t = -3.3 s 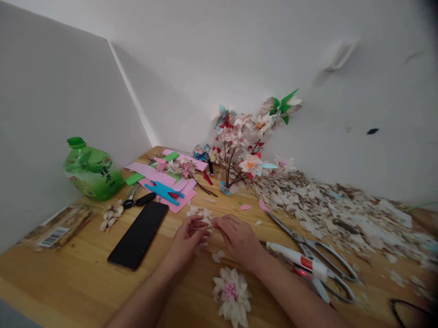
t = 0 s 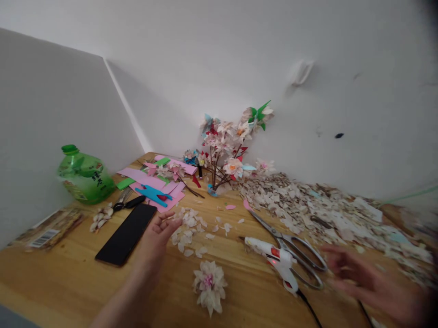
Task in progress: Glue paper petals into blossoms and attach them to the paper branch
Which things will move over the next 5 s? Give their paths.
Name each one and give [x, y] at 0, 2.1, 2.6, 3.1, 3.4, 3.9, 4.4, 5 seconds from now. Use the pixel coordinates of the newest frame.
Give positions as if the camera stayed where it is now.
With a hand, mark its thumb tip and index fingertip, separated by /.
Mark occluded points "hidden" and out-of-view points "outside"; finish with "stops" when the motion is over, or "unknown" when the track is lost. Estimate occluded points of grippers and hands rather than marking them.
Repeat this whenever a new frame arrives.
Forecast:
white paper blossom with pink center: [209, 284] [209, 284] [209, 284] [209, 284] [209, 284] [209, 284] [209, 284] [214, 275]
white hot glue gun: [270, 251] [262, 267] [263, 268] [263, 266] [266, 247] stops
small white paper petal: [170, 217] [219, 228] [219, 227] [220, 228] [219, 228] [200, 230] [192, 242] [193, 248]
left hand: [181, 217]/[174, 213] [219, 229]/[206, 228] [218, 229]/[206, 228] [219, 231]/[207, 230] [215, 233]/[204, 232] [201, 230]/[192, 229] [189, 243]/[183, 239] [190, 247]/[186, 240]
right hand: [327, 275]/[317, 250] [249, 267]/[259, 278] [251, 269]/[257, 277] [251, 267]/[256, 275] [259, 252]/[257, 250] [267, 253]/[275, 222] [238, 289]/[233, 247] [220, 274]/[227, 240]

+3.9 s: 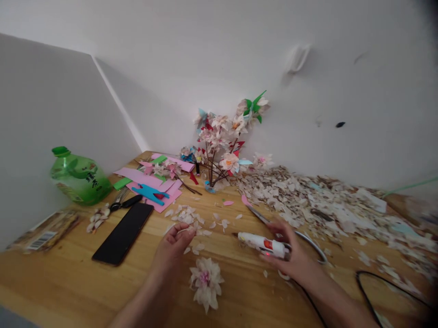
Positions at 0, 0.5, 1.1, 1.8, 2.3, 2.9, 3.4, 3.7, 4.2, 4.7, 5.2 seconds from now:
white paper blossom with pink center: [206, 281] [206, 281] [210, 272] [217, 286] [213, 282] [219, 289] [216, 283] [217, 283] [215, 303] stops
small white paper petal: [194, 228] [187, 240] [187, 246] [194, 249] [200, 240] [198, 256] [198, 255] [211, 263] [213, 280] stops
left hand: [194, 228]/[187, 227] [184, 241]/[178, 237] [184, 245]/[181, 238] [196, 243]/[189, 231] [195, 238]/[196, 229] [196, 252]/[197, 240] [197, 258]/[196, 244] [200, 270]/[213, 266] [201, 282]/[221, 271] [201, 286]/[225, 280] [200, 287]/[223, 276]
right hand: [264, 249]/[273, 216] [235, 285]/[230, 243] [215, 271]/[223, 236] [221, 277]/[230, 245] [223, 280]/[227, 275] [222, 284]/[225, 276] [233, 272]/[224, 289] [229, 292]/[220, 298] [236, 313]/[216, 302] [235, 312]/[219, 309] [238, 317]/[221, 312]

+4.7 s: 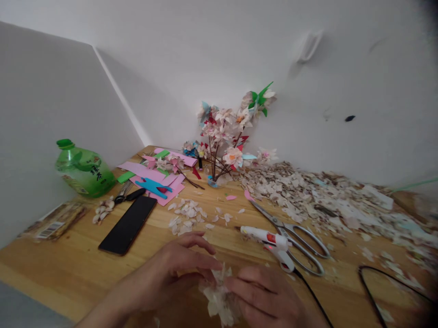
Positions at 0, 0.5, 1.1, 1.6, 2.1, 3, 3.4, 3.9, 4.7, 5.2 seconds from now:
white paper blossom with pink center: [220, 294] [219, 295] [221, 294] [222, 296] [226, 275] [224, 289] [226, 291] [226, 288] [227, 276] [226, 266]
left hand: [205, 276]/[228, 270] [204, 277]/[227, 267] [192, 287]/[220, 251] [180, 295]/[215, 240] [190, 286]/[207, 222] [213, 243]/[206, 217] [215, 256]/[204, 222] [210, 253]/[201, 225] [203, 242]/[202, 227] [201, 240]/[203, 226]
right hand: [239, 301]/[222, 297] [242, 305]/[224, 301] [240, 302]/[226, 298] [237, 282]/[229, 296] [231, 263]/[243, 280] [224, 274]/[247, 285] [226, 277]/[248, 285] [230, 273]/[245, 286] [227, 269]/[244, 276] [224, 265]/[234, 263]

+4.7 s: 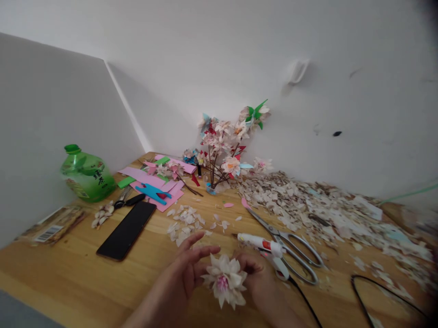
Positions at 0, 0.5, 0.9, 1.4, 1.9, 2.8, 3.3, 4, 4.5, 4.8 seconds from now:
white paper blossom with pink center: [224, 281] [223, 271] [215, 269] [206, 273] [205, 281] [203, 280] [203, 280] [208, 274] [217, 257] [211, 230]
left hand: [202, 246]/[201, 233] [200, 245]/[202, 232] [177, 224]/[177, 216] [171, 215]/[168, 215] [174, 221]/[171, 216] [169, 221]/[166, 234] [175, 239]/[164, 266] [185, 274]/[193, 259] [203, 230]/[210, 220] [197, 206]/[199, 201]
right hand: [224, 275]/[240, 282] [222, 271]/[231, 269] [230, 268]/[227, 275] [223, 276]/[208, 274] [221, 283]/[207, 257] [224, 226]/[213, 241] [213, 260]/[215, 248] [222, 278]/[226, 268] [225, 251]/[224, 256] [222, 228]/[225, 233]

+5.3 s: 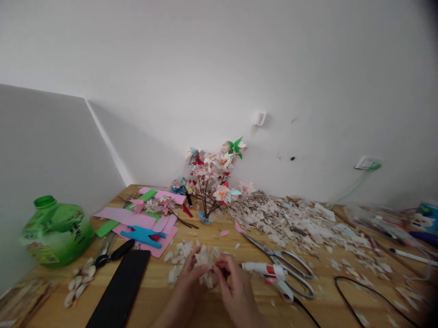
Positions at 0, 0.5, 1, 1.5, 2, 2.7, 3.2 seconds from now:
white paper blossom with pink center: [207, 266] [198, 271] [182, 259] [193, 268] [193, 265] [189, 263] [191, 262]
white hot glue gun: [266, 271] [266, 271] [266, 271] [266, 271] [276, 254] [245, 280] [249, 282]
left hand: [206, 263]/[203, 246] [201, 275]/[204, 248] [182, 261]/[182, 238] [192, 270]/[191, 244] [194, 271]/[193, 245] [193, 271]/[188, 241] [193, 271]/[188, 241]
right hand: [217, 266]/[214, 267] [212, 269]/[209, 269] [249, 310]/[246, 309] [288, 302]/[284, 273] [260, 261]/[260, 256] [244, 291]/[244, 286] [292, 273]/[283, 260]

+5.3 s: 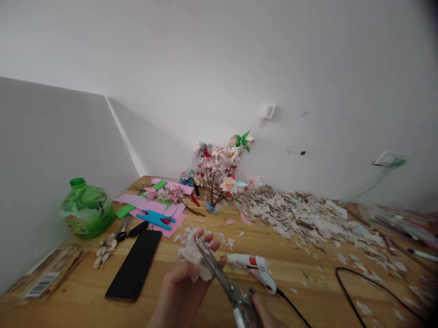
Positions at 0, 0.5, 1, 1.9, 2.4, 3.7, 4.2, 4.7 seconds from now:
white paper blossom with pink center: [196, 256] [210, 266] [217, 267] [196, 264] [194, 266] stops
white hot glue gun: [249, 262] [249, 262] [249, 262] [249, 262] [253, 255] [244, 286] stops
large silver scissors: hidden hidden [334, 277] [289, 259] stops
left hand: [197, 267]/[199, 233] [211, 278]/[214, 239] [217, 277]/[216, 234] [196, 264]/[197, 240] [195, 272]/[196, 239] [187, 251]/[192, 247] [189, 250]/[193, 246] [191, 250]/[195, 245]

